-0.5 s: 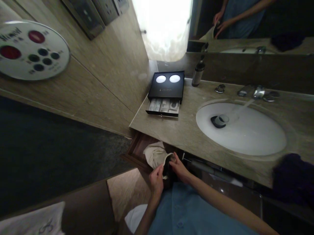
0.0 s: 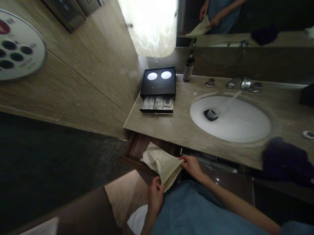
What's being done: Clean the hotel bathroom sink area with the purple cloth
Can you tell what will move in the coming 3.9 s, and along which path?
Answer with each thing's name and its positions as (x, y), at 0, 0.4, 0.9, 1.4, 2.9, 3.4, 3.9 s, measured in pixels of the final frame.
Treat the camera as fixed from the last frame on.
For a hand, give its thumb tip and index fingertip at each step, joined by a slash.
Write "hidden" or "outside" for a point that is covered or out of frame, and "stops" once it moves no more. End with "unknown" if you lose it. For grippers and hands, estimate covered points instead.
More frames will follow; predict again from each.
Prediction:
purple cloth: (287, 163) (287, 163) (287, 163) (287, 163) (284, 150) (192, 110) (177, 108)
cream drawstring bag: (162, 164) (162, 166) (163, 166) (168, 163) (147, 145) hidden hidden
wooden vanity drawer: (136, 153) (136, 153) (136, 153) (136, 153) hidden (155, 148) hidden
left hand: (164, 182)/(161, 179) (171, 188)/(171, 189) (168, 191)/(167, 191) (178, 158)/(174, 162) unknown
right hand: (182, 163)/(179, 162) (187, 168)/(183, 167) (189, 168)/(184, 170) (211, 161)/(207, 158) (262, 157)/(267, 153) (185, 110)/(186, 105) (181, 119)/(180, 115)

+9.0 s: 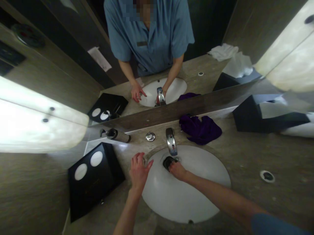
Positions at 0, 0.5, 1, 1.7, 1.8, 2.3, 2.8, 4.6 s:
purple cloth: (201, 129) (201, 129) (201, 129) (201, 127) (201, 129) (201, 120) (226, 110) (232, 152)
black square soap dish: (168, 163) (168, 163) (168, 163) (168, 163) (168, 163) (168, 163) (168, 163) (175, 165)
clear drinking glass: (143, 161) (137, 147) stops
clear drinking glass: (176, 161) (172, 160) (168, 159) (166, 171) (156, 177) (124, 165) stops
left hand: (151, 161)/(144, 154) (144, 145)/(137, 142) (170, 160)/(165, 156) (169, 176)/(168, 165) (160, 178)/(156, 167) (130, 165)/(121, 160) (130, 159)/(120, 156) (175, 160)/(173, 159)

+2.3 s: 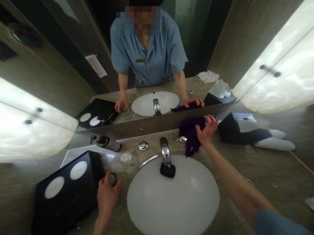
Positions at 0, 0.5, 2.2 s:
purple cloth: (192, 133) (213, 125) (220, 164)
black square soap dish: (168, 170) (168, 170) (167, 179)
left hand: (120, 178)/(110, 174) (121, 172)/(109, 169) (167, 174)/(165, 172)
right hand: (198, 127)/(203, 122) (210, 123)/(218, 120) (215, 159)/(215, 150)

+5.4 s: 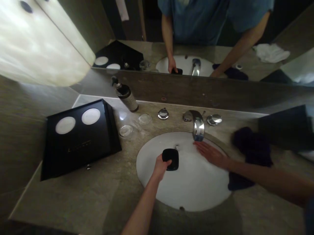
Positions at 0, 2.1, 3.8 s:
black square soap dish: (170, 159) (160, 170) (188, 166)
left hand: (173, 160)/(171, 154) (159, 171)/(157, 166) (178, 167)/(189, 161)
right hand: (196, 154)/(191, 148) (185, 145)/(178, 141) (164, 119)/(164, 118)

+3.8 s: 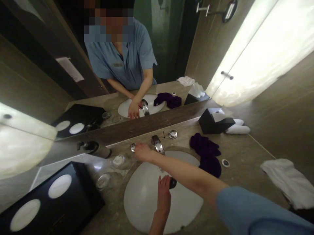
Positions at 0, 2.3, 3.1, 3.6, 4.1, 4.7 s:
purple cloth: (206, 153) (195, 138) (209, 143) (205, 146) (192, 127) (202, 129)
black square soap dish: (172, 183) (207, 145) (197, 123) (196, 125) (203, 122) (213, 117)
small round wrapped soap: (226, 163) (226, 163) (226, 163) (226, 163) (227, 157) (230, 149)
left hand: (165, 189)/(171, 178) (194, 138)/(191, 144) (190, 122)/(188, 123) (186, 123)/(187, 124) unknown
right hand: (135, 154)/(136, 152) (198, 128)/(191, 131) (216, 142)/(209, 142) (206, 150)/(204, 142) (192, 130)/(187, 127) (230, 152)/(229, 143)

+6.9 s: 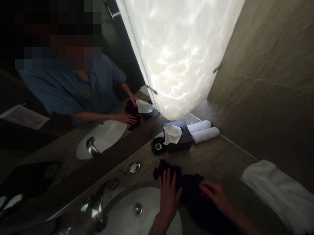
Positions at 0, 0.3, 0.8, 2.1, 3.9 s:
purple cloth: (186, 188) (182, 184) (182, 184) (182, 184) (31, 187)
white tissue: (172, 134) (171, 132) (180, 129) (172, 127) hidden
left hand: (177, 183)/(175, 169) (171, 141)/(163, 124) (169, 127)/(174, 128) (157, 138)/(157, 136) outside
right hand: (203, 181)/(199, 182) (178, 137)/(179, 130) (189, 128)/(188, 128) (175, 134)/(174, 133) (92, 150)/(113, 124)

